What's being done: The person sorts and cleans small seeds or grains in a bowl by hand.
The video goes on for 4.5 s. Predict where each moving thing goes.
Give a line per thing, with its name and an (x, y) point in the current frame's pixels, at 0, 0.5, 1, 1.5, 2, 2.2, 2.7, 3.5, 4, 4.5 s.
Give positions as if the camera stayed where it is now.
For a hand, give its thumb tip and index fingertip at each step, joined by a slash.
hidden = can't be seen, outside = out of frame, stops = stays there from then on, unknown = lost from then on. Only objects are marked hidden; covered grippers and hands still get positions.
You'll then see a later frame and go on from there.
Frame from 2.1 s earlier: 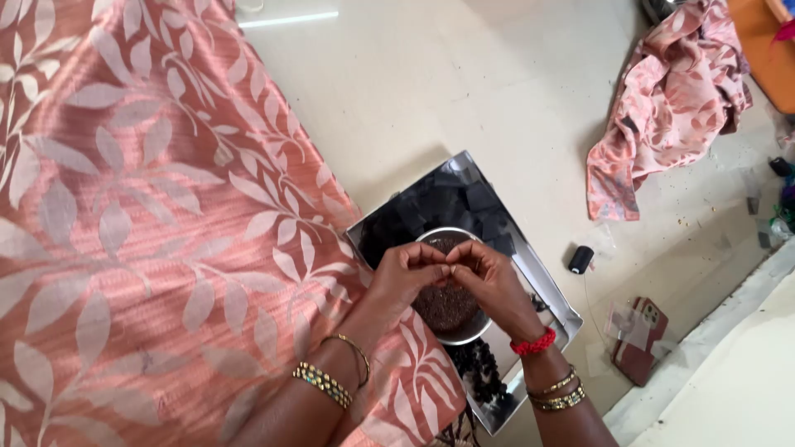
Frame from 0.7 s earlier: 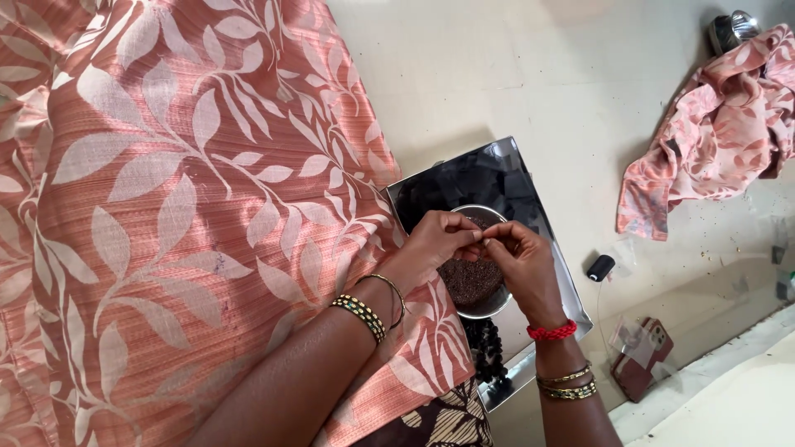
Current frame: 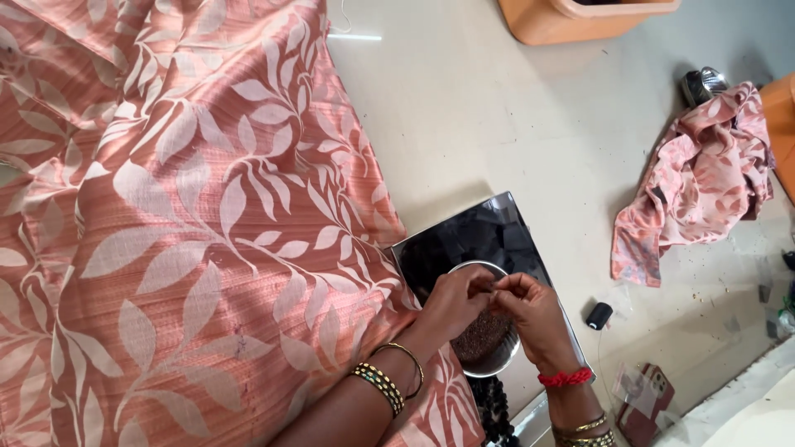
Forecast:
small black sheer fabric piece: (492, 289) (489, 299) (486, 297) (485, 312) hidden hidden hidden hidden hidden hidden
small black sheer fabric piece: hidden hidden hidden hidden hidden hidden (535, 276) (542, 292) (540, 294) (513, 289)
left hand: (490, 295)/(493, 281) (490, 299)/(488, 297) (480, 314)/(489, 304) (478, 321)/(490, 309) (466, 301)/(467, 290) (467, 300)/(468, 293) (467, 298)/(468, 294) (464, 292)/(467, 292) (463, 291)/(466, 291) (487, 298)/(486, 265)
right hand: (496, 293)/(496, 289) (493, 298)/(494, 295) (492, 306)/(492, 290) (489, 312)/(487, 300) (546, 313)/(545, 302) (518, 286)/(525, 262) (543, 281)/(547, 273) (554, 298)/(557, 290) (549, 288)/(549, 285) (522, 272)/(519, 271)

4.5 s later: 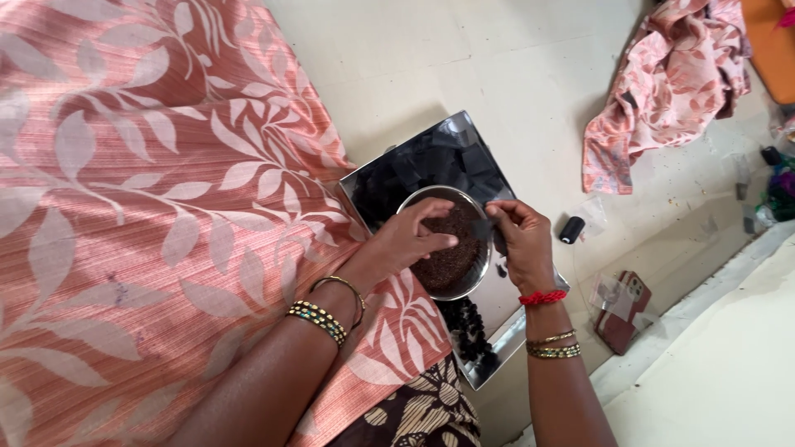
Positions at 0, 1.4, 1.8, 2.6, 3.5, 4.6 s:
small black sheer fabric piece: (484, 227) (515, 220) (492, 169) (486, 171) (393, 192) (410, 217)
left hand: (453, 240)/(451, 207) (420, 213)/(427, 216) (418, 215)/(424, 220) (419, 216)/(425, 221) (391, 179)/(393, 180) (407, 213)/(420, 210)
right hand: (491, 208)/(489, 208) (511, 217)/(513, 210) (493, 174)/(493, 171) (489, 174)/(491, 169) (430, 212)/(423, 181) (438, 253)/(435, 244)

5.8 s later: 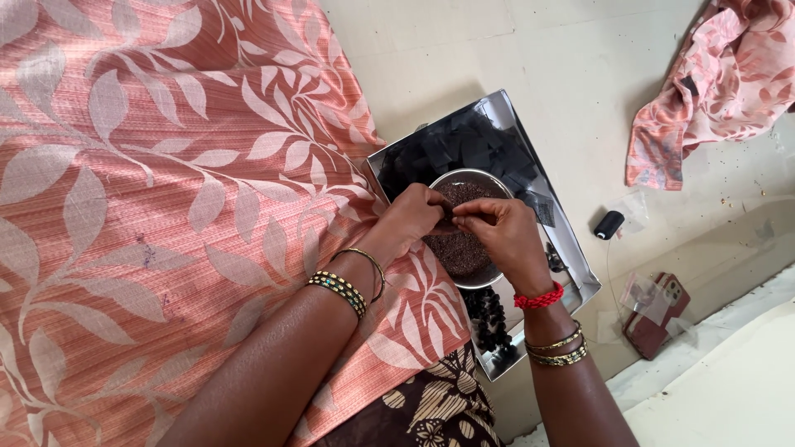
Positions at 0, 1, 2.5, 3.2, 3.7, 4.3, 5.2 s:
small black sheer fabric piece: (446, 216) (451, 212) (453, 212) (448, 212) (465, 206) stops
left hand: (443, 213)/(454, 212) (445, 212)/(455, 214) (447, 217)/(448, 209) (445, 217)/(445, 210) (457, 203)/(460, 196) (463, 206)/(467, 203) (467, 213)/(470, 204)
right hand: (462, 217)/(455, 210) (466, 223)/(462, 209) (460, 217)/(457, 210) (450, 232)/(444, 210) (477, 213)/(473, 203) stops

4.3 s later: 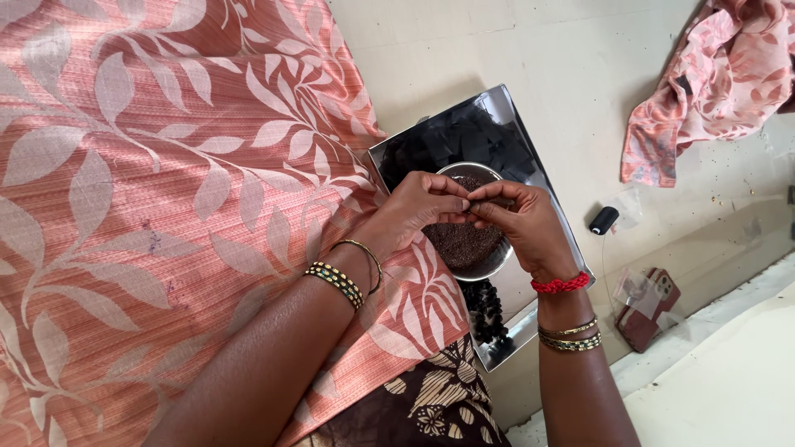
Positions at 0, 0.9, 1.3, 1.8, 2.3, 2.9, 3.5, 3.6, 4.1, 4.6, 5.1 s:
small black sheer fabric piece: (470, 204) (470, 205) (464, 205) (476, 209) (484, 200) (487, 215) (495, 208) (495, 211) (510, 214) (499, 214) (499, 215)
left hand: (467, 201)/(470, 199) (470, 208)/(473, 200) (462, 205)/(466, 201) (474, 212)/(476, 208) (473, 185)/(480, 193) (484, 218)/(481, 213) (489, 204)/(495, 214) (491, 208)/(496, 211) (505, 217)/(511, 184) (491, 219)/(493, 207) (493, 213)/(501, 209)
right hand: (476, 204)/(471, 196) (475, 207)/(472, 199) (469, 216)/(467, 202) (481, 211)/(477, 208) (494, 205)/(493, 199) (497, 215)/(493, 209) (500, 214)/(502, 203) (501, 216)/(500, 208) (519, 215)/(525, 202) (513, 213)/(520, 206) (510, 218)/(517, 204)

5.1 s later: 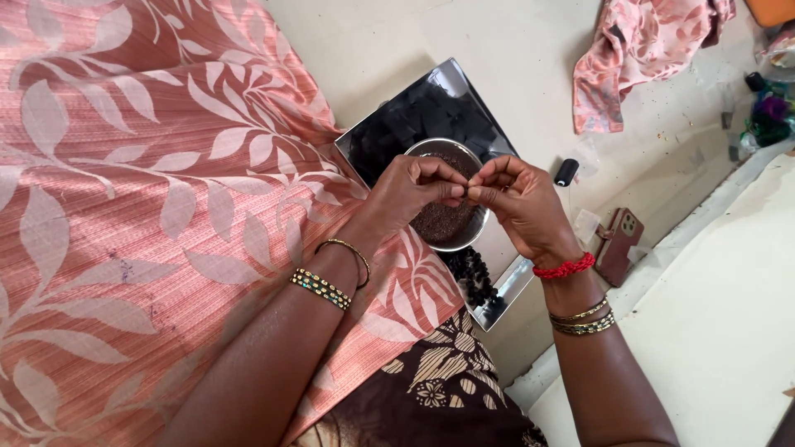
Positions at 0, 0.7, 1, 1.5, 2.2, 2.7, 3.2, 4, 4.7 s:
small black sheer fabric piece: (466, 189) (463, 181) (458, 188) (467, 193) (462, 202) (512, 226) hidden hidden hidden
small black sheer fabric piece: hidden hidden hidden hidden hidden hidden (488, 164) (441, 139) (407, 179)
left hand: (460, 187)/(467, 183) (459, 181)/(463, 176) (456, 191)/(457, 187) (461, 200)/(463, 192) (454, 207)/(456, 200) (438, 198)/(440, 189) (414, 177)/(419, 179) (404, 162)/(396, 149) (398, 175)/(406, 170)
right hand: (476, 189)/(481, 175) (470, 179)/(478, 165) (464, 188)/(469, 177) (477, 190)/(477, 181) (471, 198)/(475, 183) (520, 226)/(522, 217) (492, 160)/(493, 155) (438, 136)/(438, 128) (423, 225)/(419, 210)

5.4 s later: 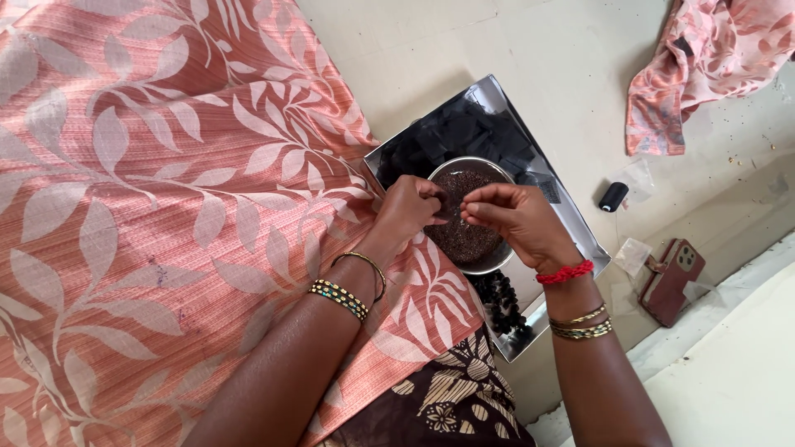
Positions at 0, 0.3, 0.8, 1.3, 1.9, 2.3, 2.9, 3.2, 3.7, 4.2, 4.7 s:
right hand: (477, 204)/(470, 198) (468, 203)/(457, 201) (469, 203)/(461, 194) (462, 236)/(459, 227) (481, 207)/(476, 198) (476, 198)/(475, 190) (463, 207)/(462, 203) (470, 208)/(464, 201) (471, 210)/(466, 202) (477, 205)/(467, 203) (472, 203)/(463, 200)

